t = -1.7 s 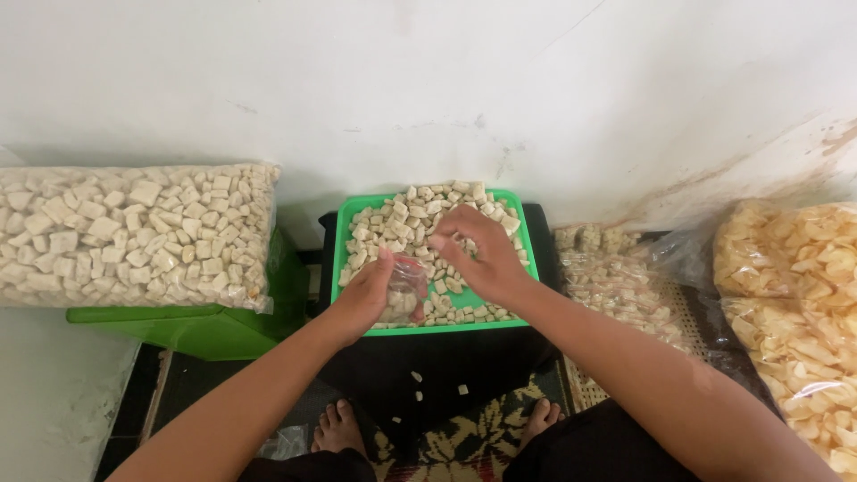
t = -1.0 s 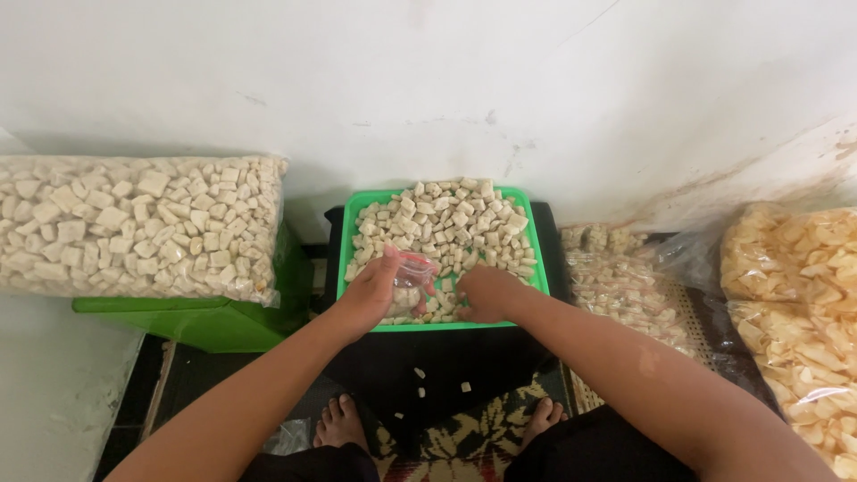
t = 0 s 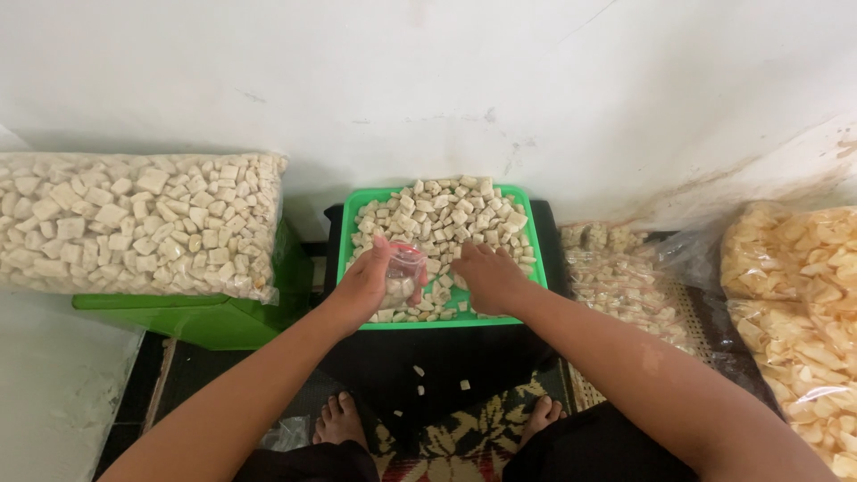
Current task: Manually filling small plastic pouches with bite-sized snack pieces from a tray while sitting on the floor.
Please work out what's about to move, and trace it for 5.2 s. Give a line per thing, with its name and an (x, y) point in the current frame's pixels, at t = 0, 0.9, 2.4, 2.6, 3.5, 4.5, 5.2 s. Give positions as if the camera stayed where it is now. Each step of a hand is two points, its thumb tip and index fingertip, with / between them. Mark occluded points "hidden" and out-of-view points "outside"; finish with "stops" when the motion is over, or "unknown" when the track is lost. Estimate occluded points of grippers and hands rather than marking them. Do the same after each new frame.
small clear zip pouch with snack pieces: (400, 278) (407, 282) (414, 297) (417, 293) (412, 300) (396, 281) (420, 295)
left hand: (381, 228)/(427, 286) (392, 232)/(429, 292) (418, 251)/(429, 286) (418, 247)/(432, 265) (410, 245)/(429, 274) (365, 228)/(417, 259) (410, 243)/(440, 269)
right hand: (476, 288)/(454, 273) (443, 230)/(432, 209) (420, 288)/(423, 278) (427, 271)/(426, 262) (412, 280)/(413, 277) (472, 295)/(455, 287) (430, 268)/(426, 252)

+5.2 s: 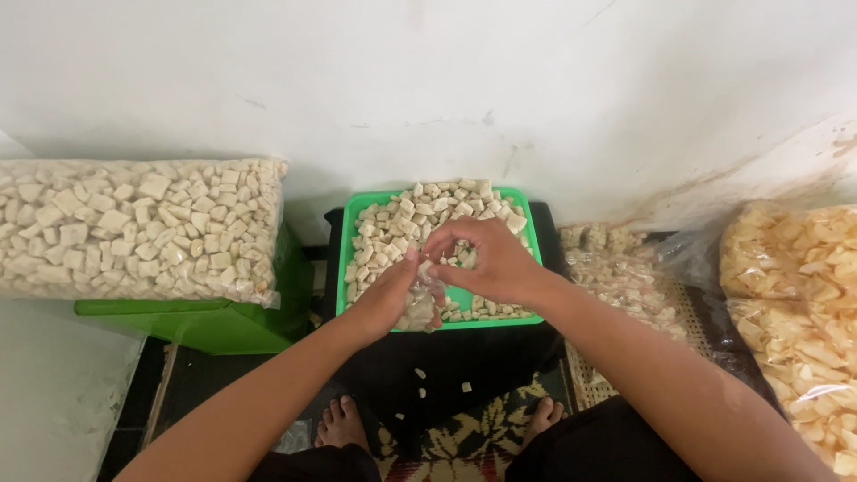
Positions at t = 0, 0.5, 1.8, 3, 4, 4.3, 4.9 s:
small clear zip pouch with snack pieces: (420, 299) (417, 299) (409, 293) (404, 289) (407, 298) (406, 294) (403, 278)
left hand: (411, 247)/(441, 273) (414, 249)/(453, 279) (396, 239)/(437, 288) (386, 238)/(432, 276) (400, 252)/(439, 286) (391, 243)/(429, 261) (374, 234)/(424, 268)
right hand: (430, 272)/(426, 256) (428, 282)/(419, 286) (428, 265)/(427, 266) (442, 244)/(438, 230) (419, 283)/(407, 290) (413, 280)/(403, 287) (429, 241)/(424, 238)

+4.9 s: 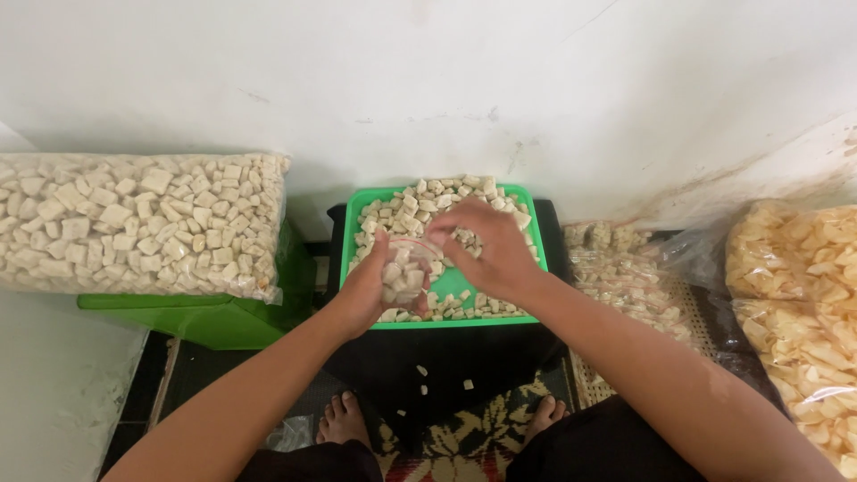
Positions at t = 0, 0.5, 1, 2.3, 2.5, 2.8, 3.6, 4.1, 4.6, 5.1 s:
small clear zip pouch with snack pieces: (406, 273) (393, 262) (391, 264) (395, 267) (400, 269) (399, 270) (403, 271) stops
bite-sized pale snack piece: hidden hidden hidden hidden hidden hidden (428, 218) (418, 259) hidden hidden
left hand: (376, 229)/(427, 264) (349, 223)/(416, 254) (343, 223)/(413, 263) (359, 227)/(415, 258) (365, 226)/(416, 258) (365, 226)/(418, 267) (378, 233)/(418, 276) (395, 233)/(427, 280) (393, 238)/(428, 279) (385, 238)/(421, 271)
right hand: (432, 236)/(427, 233) (471, 298)/(464, 293) (438, 310)/(435, 295) (418, 303)/(425, 302) (419, 311)/(421, 305) (421, 313)/(424, 309) (440, 223)/(434, 218) (430, 259)/(423, 253) (423, 261)/(414, 254) (410, 279)/(402, 259)

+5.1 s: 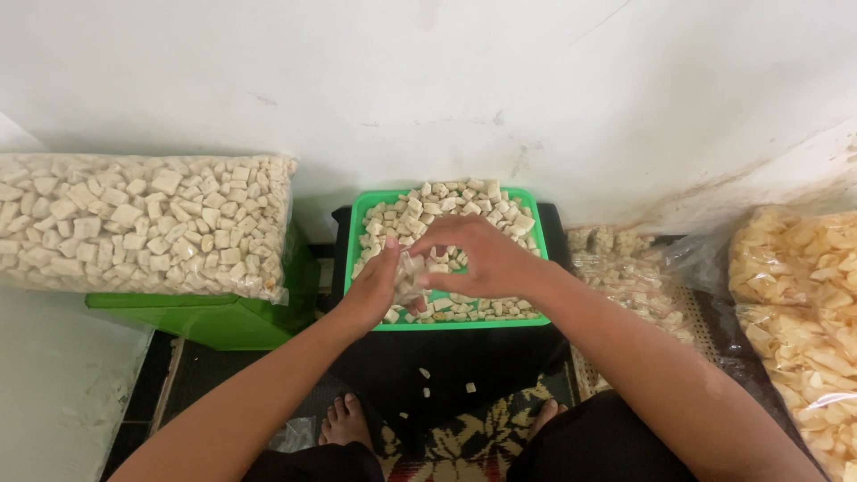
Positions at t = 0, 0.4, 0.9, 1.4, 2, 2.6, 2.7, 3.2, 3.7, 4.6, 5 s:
small clear zip pouch with snack pieces: (408, 277) (405, 279) (413, 279) (413, 277) (412, 278) (415, 282) (416, 280) (422, 272) (419, 274) (425, 271) (425, 278)
left hand: (390, 239)/(425, 271) (383, 235)/(424, 270) (395, 239)/(428, 271) (395, 241)/(427, 265) (392, 239)/(430, 270) (409, 242)/(437, 274) (432, 246)/(446, 274) (411, 245)/(417, 242) (413, 250)/(411, 250) (406, 242)/(402, 248) (415, 250)/(412, 247)
right hand: (415, 279)/(407, 259) (412, 295)/(398, 266) (418, 248)/(413, 250) (419, 266)/(417, 254) (415, 273)/(415, 256) (417, 266)/(418, 263) (419, 262)/(416, 258) (434, 249)/(431, 245) (428, 250)/(427, 250) (444, 242)/(442, 249) (437, 251)/(436, 255)

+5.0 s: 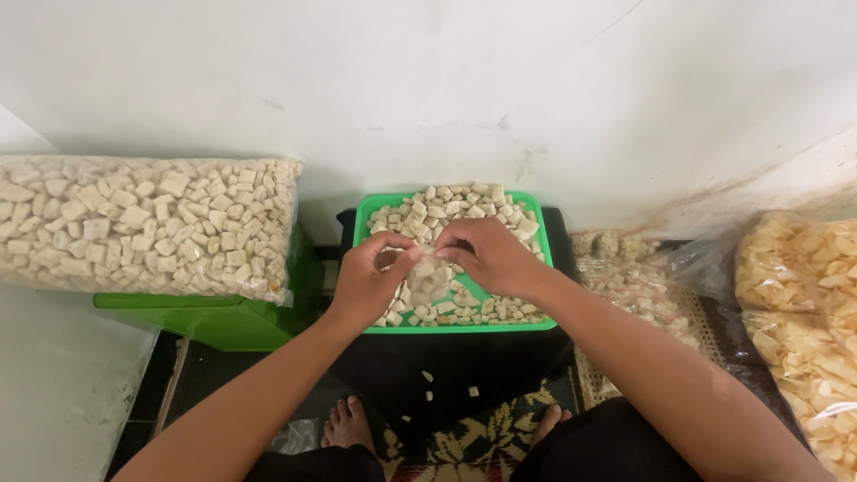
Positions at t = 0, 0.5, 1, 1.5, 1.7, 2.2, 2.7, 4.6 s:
small clear zip pouch with snack pieces: (427, 278) (426, 288) (424, 279) (462, 281) (488, 372) (488, 372) (412, 434) (673, 237)
left hand: (417, 251)/(414, 248) (422, 259)/(421, 263) (412, 246)/(414, 254) (456, 247)/(468, 244) (481, 243)/(491, 247) (509, 322)/(494, 343) (458, 317)/(458, 336) (547, 411)/(555, 434)
right hand: (440, 252)/(438, 256) (431, 264)/(433, 265) (451, 223)/(437, 253) (478, 282)/(447, 270) (505, 278)/(488, 276) (497, 459)/(501, 454) (401, 467)/(444, 445) (643, 260)/(668, 253)

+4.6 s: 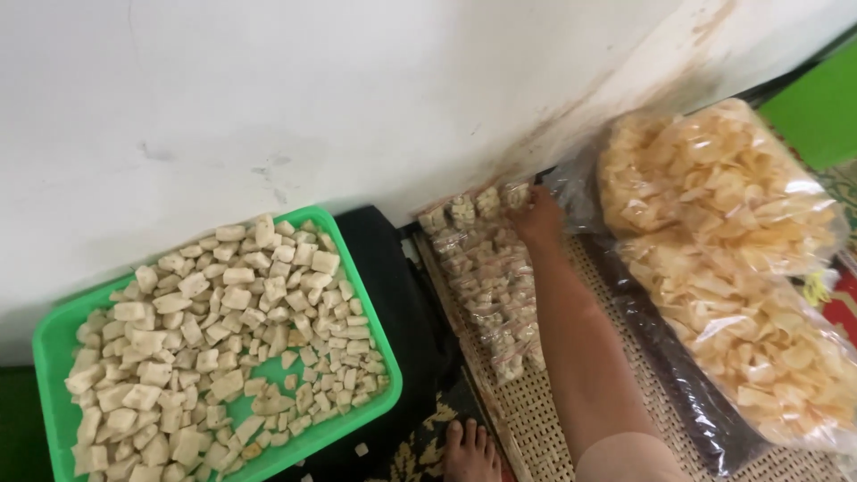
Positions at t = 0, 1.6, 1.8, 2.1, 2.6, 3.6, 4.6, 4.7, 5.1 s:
small empty clear zip pouch: hidden hidden hidden hidden hidden outside outside (187, 473) (191, 464)
left hand: (449, 423)/(467, 434) outside outside outside outside outside outside outside (195, 481)/outside
right hand: (506, 206)/(530, 188) outside outside outside outside outside (184, 454)/(209, 439) (211, 442)/(230, 433) (166, 438)/(202, 449)

